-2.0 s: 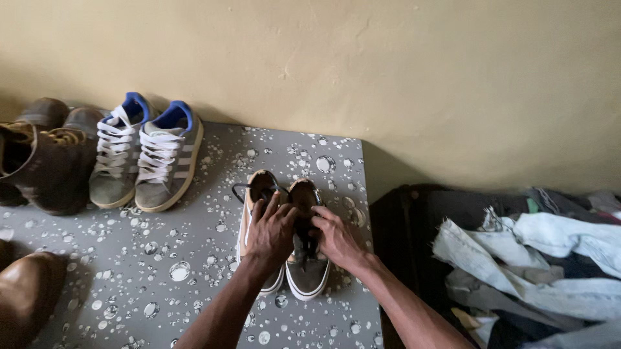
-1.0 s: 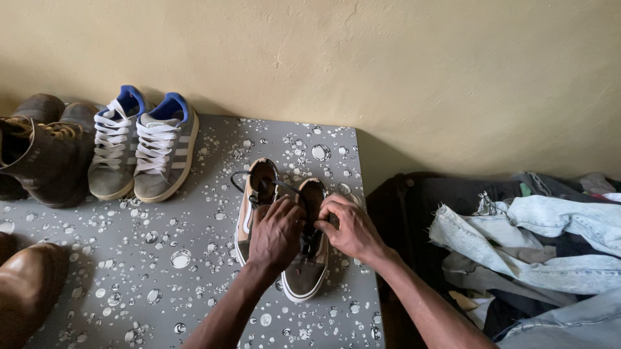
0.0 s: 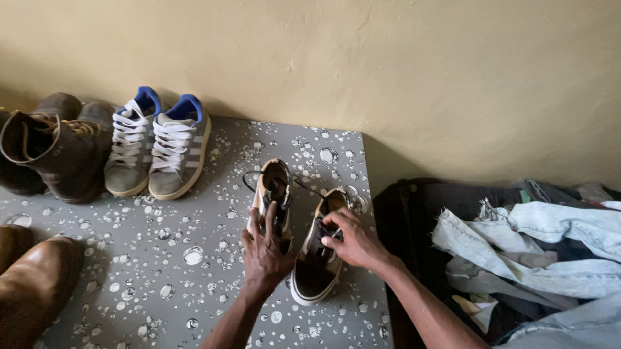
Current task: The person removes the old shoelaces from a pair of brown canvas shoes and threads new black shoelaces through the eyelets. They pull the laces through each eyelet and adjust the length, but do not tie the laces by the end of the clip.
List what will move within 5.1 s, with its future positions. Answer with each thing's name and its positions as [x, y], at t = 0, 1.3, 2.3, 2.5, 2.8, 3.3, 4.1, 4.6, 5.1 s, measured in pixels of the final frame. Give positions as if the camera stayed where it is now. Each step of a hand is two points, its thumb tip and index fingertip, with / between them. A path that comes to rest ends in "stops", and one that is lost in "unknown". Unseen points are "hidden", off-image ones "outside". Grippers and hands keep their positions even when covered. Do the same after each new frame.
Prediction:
brown canvas shoe: [271, 211] [118, 255] [104, 275] stops
brown canvas shoe: [319, 250] [325, 246] [315, 242] [307, 235] [306, 223] [320, 216] [303, 218] [301, 222] [303, 226]
black shoelace: [321, 241] [331, 233] [311, 226] [301, 222] [306, 211] [327, 193] [303, 204] [313, 209] [323, 227]
left hand: [301, 254]/[272, 203] [144, 302]/[96, 252] [326, 277]/[288, 232] [321, 268]/[280, 229] [317, 257]/[279, 222] [315, 251]/[299, 235] [305, 249]/[293, 253] [311, 198]/[300, 188] [301, 198]/[306, 191]
right hand: [324, 240]/[327, 222] [345, 221]/[347, 217] [314, 213]/[315, 212] [309, 200]/[302, 201] [320, 178]/[316, 182] [351, 153]/[344, 161] [330, 207]/[329, 203] [330, 198]/[319, 181] [345, 190]/[338, 194]

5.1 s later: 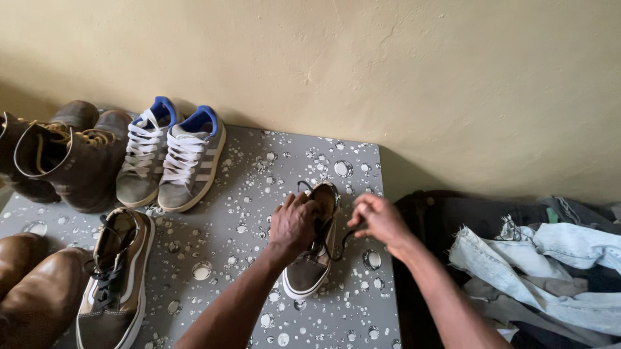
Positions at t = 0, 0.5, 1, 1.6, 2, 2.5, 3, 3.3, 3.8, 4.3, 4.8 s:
brown canvas shoe: [313, 242] [314, 244] [314, 247] [312, 245] [312, 243] [318, 239] [320, 241] [322, 242] [320, 242] [322, 245] [325, 246]
black shoelace: [335, 244] [317, 233] [312, 232] [318, 225] [324, 221] [331, 219] [351, 236] [349, 235] [325, 237] [318, 234] [320, 235]
left hand: [312, 213]/[318, 205] [312, 226]/[317, 208] [309, 230]/[303, 213] [305, 228]/[301, 215] [305, 226]/[300, 215] [316, 227]/[308, 211] [314, 230]/[304, 220] [313, 227]/[311, 219] [329, 239]/[325, 228] [293, 205]/[298, 206] [291, 203]/[279, 184]
right hand: [359, 206]/[352, 210] [326, 223]/[326, 207] [308, 216]/[312, 222] [354, 187]/[342, 214] [375, 180]/[361, 214] [374, 189]/[388, 223] [412, 159]/[416, 190] [352, 197]/[362, 173] [345, 229]/[331, 218] [339, 231]/[331, 229] [339, 231]/[333, 228]

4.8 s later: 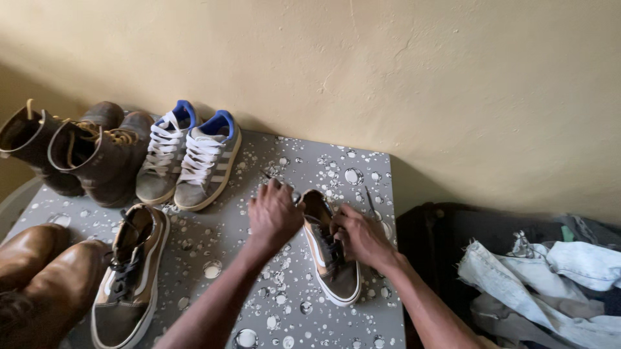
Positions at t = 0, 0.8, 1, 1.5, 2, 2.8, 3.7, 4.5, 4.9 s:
brown canvas shoe: [330, 248] [336, 234] [337, 238] [333, 233] [317, 231] [325, 233] [306, 252] [313, 247] [322, 240]
black shoelace: [325, 237] [346, 223] [348, 241] [346, 252] [321, 252] [330, 244] [308, 244] [331, 241] [325, 244]
left hand: [298, 204]/[287, 185] [330, 209]/[322, 217] [331, 207]/[322, 215] [318, 205]/[306, 209] [311, 215]/[308, 220] [320, 219]/[318, 222] [299, 224]/[303, 219] [307, 219]/[311, 217] [307, 214]/[313, 215]
right hand: [344, 234]/[338, 231] [353, 254]/[358, 255] [352, 264]/[374, 278] [352, 272]/[347, 287] [326, 231]/[331, 225] [344, 243]/[340, 229] [314, 249]/[325, 253] [381, 221]/[342, 234] [447, 224]/[416, 233]

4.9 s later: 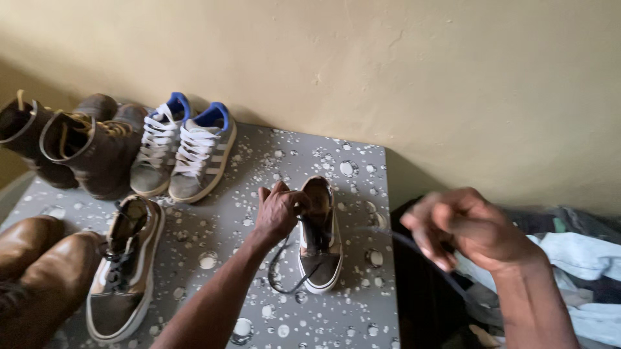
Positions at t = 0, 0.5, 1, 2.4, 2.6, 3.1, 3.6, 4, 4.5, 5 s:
brown canvas shoe: [319, 235] [317, 236] [312, 241] [315, 235] [323, 233] [330, 237] [328, 244] [322, 246] [325, 247] [317, 216]
black shoelace: [320, 237] [313, 244] [311, 244] [368, 239] [367, 242] [337, 240] [329, 246] [324, 235] [326, 233] [326, 211]
left hand: [304, 209]/[310, 210] [311, 216]/[317, 213] [303, 215]/[309, 213] [293, 209]/[303, 205] [300, 213]/[310, 210] [329, 237]/[329, 226] [329, 248]/[326, 237] [305, 236]/[314, 224] [302, 231]/[310, 221] [326, 199]/[324, 190]
right hand: [439, 215]/[409, 225] [324, 242]/[320, 224] [319, 232]/[324, 237] [536, 204]/[480, 225] [453, 197]/[434, 203] [347, 241]/[340, 219] [357, 238]/[337, 221] [357, 227]/[341, 220] [366, 222]/[345, 212] [357, 197]/[348, 200]

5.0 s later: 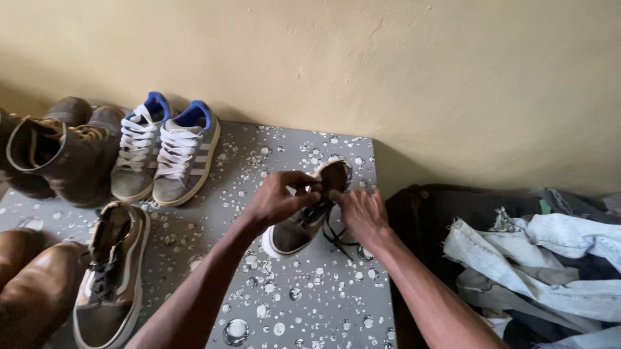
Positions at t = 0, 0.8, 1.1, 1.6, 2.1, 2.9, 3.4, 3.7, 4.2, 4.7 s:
brown canvas shoe: [307, 213] [313, 221] [313, 227] [310, 229] [307, 226] [313, 226] [318, 216] [317, 218] [317, 230] [319, 223]
black shoelace: [315, 207] [313, 209] [302, 213] [286, 213] [279, 213] [273, 214] [306, 220] [309, 224] [310, 212] [314, 203]
left hand: [315, 196]/[313, 187] [296, 190]/[302, 214] [275, 179]/[286, 206] [234, 167]/[260, 205] [188, 172]/[198, 208] [290, 245]/[286, 223] [306, 248]/[298, 214] [311, 258]/[299, 214] stops
right hand: [346, 192]/[338, 195] [347, 205]/[338, 200] [345, 205]/[337, 202] [342, 209]/[336, 209] [340, 209]/[336, 210] [318, 222]/[314, 217] [318, 244]/[322, 240] [311, 246]/[332, 240] [316, 184]/[324, 202] [353, 110]/[307, 110]

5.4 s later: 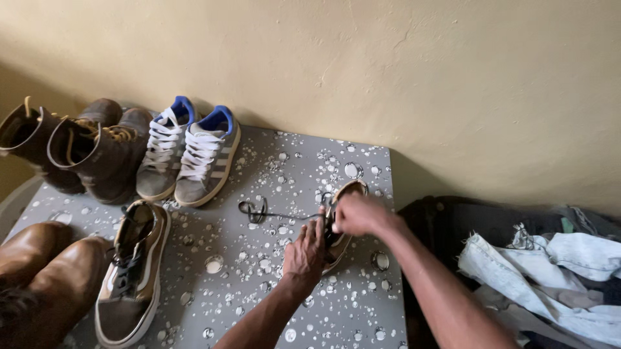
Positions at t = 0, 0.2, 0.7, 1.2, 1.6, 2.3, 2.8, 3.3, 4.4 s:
black shoelace: [320, 215] [322, 222] [323, 220] [324, 224] [328, 224] [332, 223] [359, 211] [374, 196] [339, 222]
left hand: [322, 261]/[316, 216] [325, 263]/[315, 217] [321, 257]/[313, 220] [322, 256]/[315, 219] [328, 269]/[316, 216] [325, 260]/[319, 220] [318, 256]/[319, 218] [321, 258]/[312, 220] [337, 248]/[317, 242]
right hand: [341, 227]/[346, 229] [331, 236]/[338, 229] [335, 238]/[335, 237] [336, 236]/[339, 233] [339, 232]/[342, 230] [359, 212]/[356, 213] [412, 159]/[390, 175] [466, 120]/[432, 137] [338, 234]/[337, 223]

